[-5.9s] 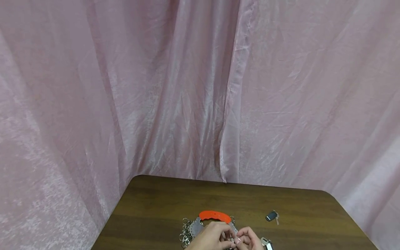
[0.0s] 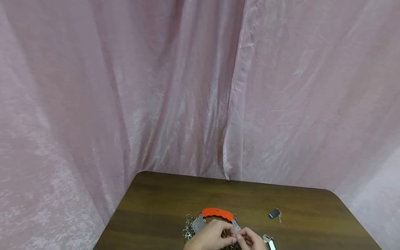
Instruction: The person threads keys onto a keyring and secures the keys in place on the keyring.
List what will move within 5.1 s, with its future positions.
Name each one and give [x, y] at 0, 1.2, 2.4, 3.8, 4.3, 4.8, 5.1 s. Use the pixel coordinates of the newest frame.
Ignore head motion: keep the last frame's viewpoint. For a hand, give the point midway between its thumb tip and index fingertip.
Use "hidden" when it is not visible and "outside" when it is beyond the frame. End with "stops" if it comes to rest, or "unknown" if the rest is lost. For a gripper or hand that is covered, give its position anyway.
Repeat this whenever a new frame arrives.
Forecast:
left hand: [233, 239] [220, 210] [220, 205] [223, 235] [221, 237] [223, 233] [224, 233]
right hand: [235, 235] [239, 211] [239, 211] [260, 230] [265, 237] [270, 239] [271, 236]

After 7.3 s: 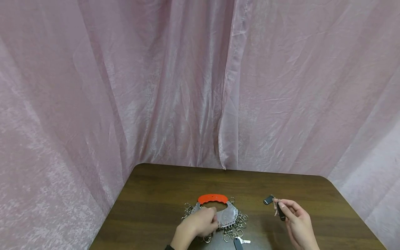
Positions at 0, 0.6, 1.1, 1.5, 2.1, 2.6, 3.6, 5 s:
silver key with black and silver fob: [280, 212] [272, 215] [244, 223] [236, 227] [228, 231] stops
left hand: [213, 223] [213, 219] [215, 213] [218, 213] [223, 217] [224, 221] stops
right hand: [275, 201] [264, 204] [239, 211] [231, 214] [226, 219] stops

